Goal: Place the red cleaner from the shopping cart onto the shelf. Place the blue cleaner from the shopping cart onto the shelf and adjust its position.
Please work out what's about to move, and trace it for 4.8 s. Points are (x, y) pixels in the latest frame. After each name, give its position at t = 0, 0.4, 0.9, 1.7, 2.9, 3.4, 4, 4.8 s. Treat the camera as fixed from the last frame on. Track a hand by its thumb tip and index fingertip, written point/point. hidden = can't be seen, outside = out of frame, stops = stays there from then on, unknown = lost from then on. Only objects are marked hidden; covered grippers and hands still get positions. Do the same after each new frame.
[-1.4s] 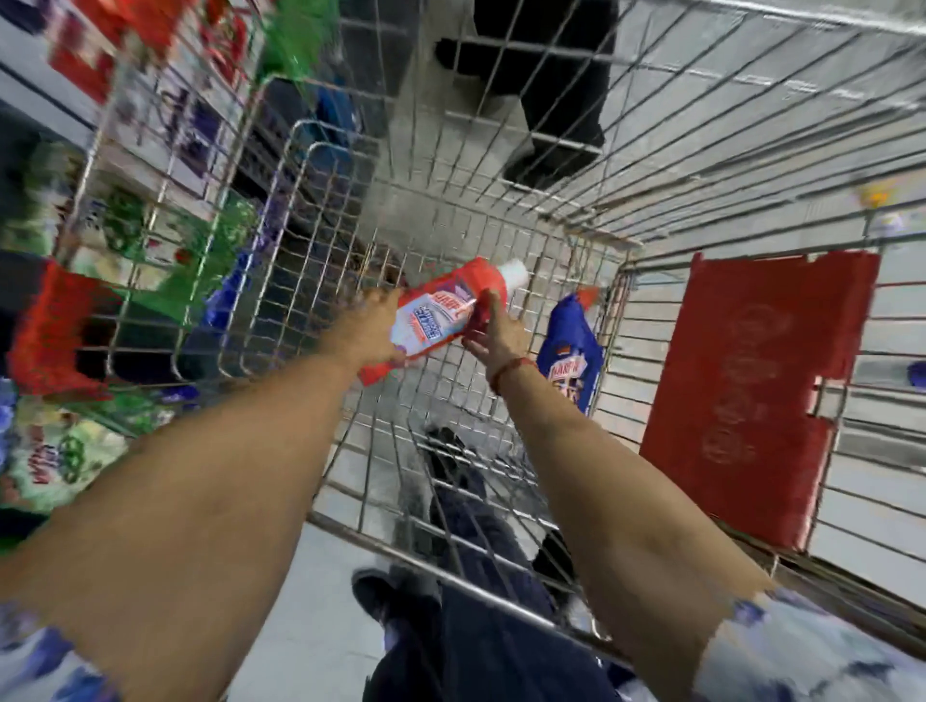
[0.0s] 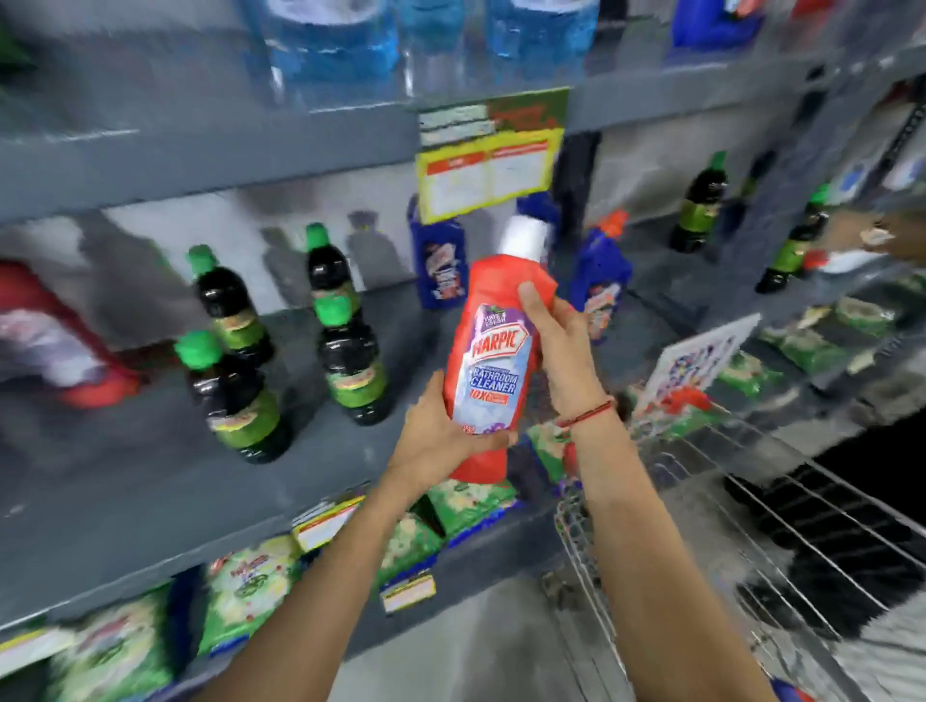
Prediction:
red Harpic bathroom cleaner bottle: (495, 355) (199, 402) (15, 462) outside stops
blue Harpic toilet cleaner bottle: (789, 692) hidden hidden hidden outside outside (768, 612) (539, 325)
left hand: (518, 439)/(475, 381) (222, 507)/(158, 458) (36, 533)/outside (104, 568)/(75, 561) (741, 678)/(729, 651) outside (760, 651)/(735, 619) (571, 372)/(531, 339)
right hand: (516, 290)/(504, 302) (112, 354)/(131, 366) outside (246, 449)/(236, 423) outside (757, 681)/outside (786, 592)/(775, 592) (553, 311)/(542, 291)

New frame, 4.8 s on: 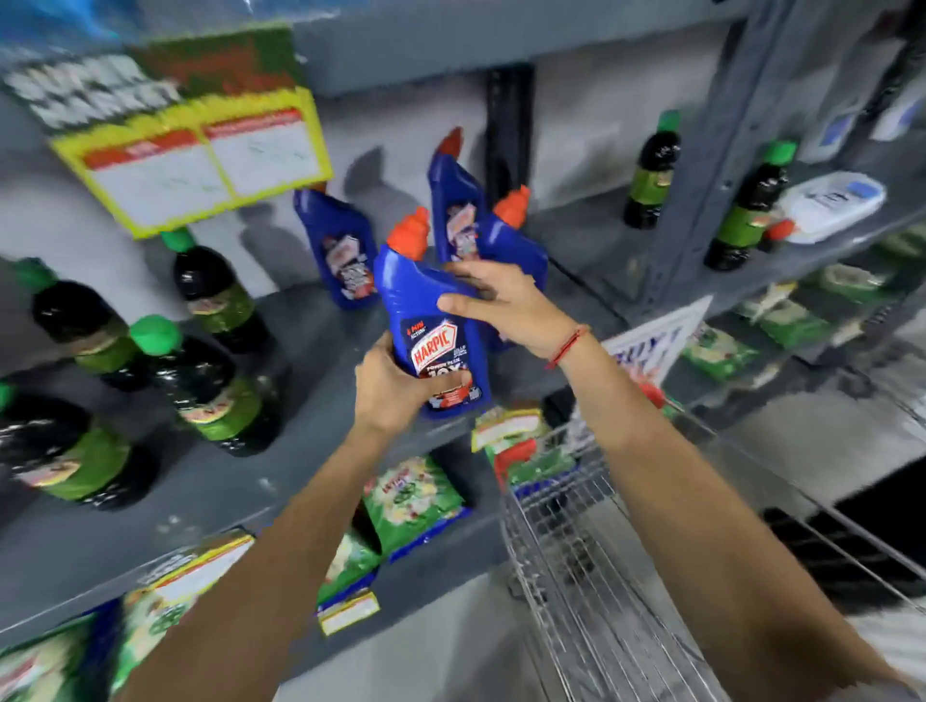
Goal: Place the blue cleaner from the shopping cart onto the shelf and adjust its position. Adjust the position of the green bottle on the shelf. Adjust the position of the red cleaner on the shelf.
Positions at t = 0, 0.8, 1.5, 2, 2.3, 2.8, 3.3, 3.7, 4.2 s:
blue Harpic toilet cleaner bottle: (431, 326) (358, 322) (366, 320) (368, 320) (384, 320) stops
blue Harpic toilet cleaner bottle: (512, 261) (512, 261) (503, 274) (503, 275) (508, 268) (487, 278) (487, 278) (487, 278) hidden
dark Sunny bottle with green cap: (65, 452) (65, 452) (65, 452) (65, 452) (65, 452) (65, 452) (48, 445) (56, 440) (56, 440)
left hand: (471, 379)/(433, 339) (395, 380)/(358, 346) (395, 382)/(372, 356) (395, 385)/(376, 358) (369, 413)/(335, 372) (114, 506)/outside (107, 488)/(64, 474) (62, 527)/(28, 498) outside
right hand: (446, 308)/(438, 283) (397, 324)/(393, 291) (454, 323)/(525, 280) (461, 334)/(517, 289) (466, 341)/(523, 318) (215, 477)/(264, 397) (187, 457)/(228, 402) (211, 457)/(262, 418) outside

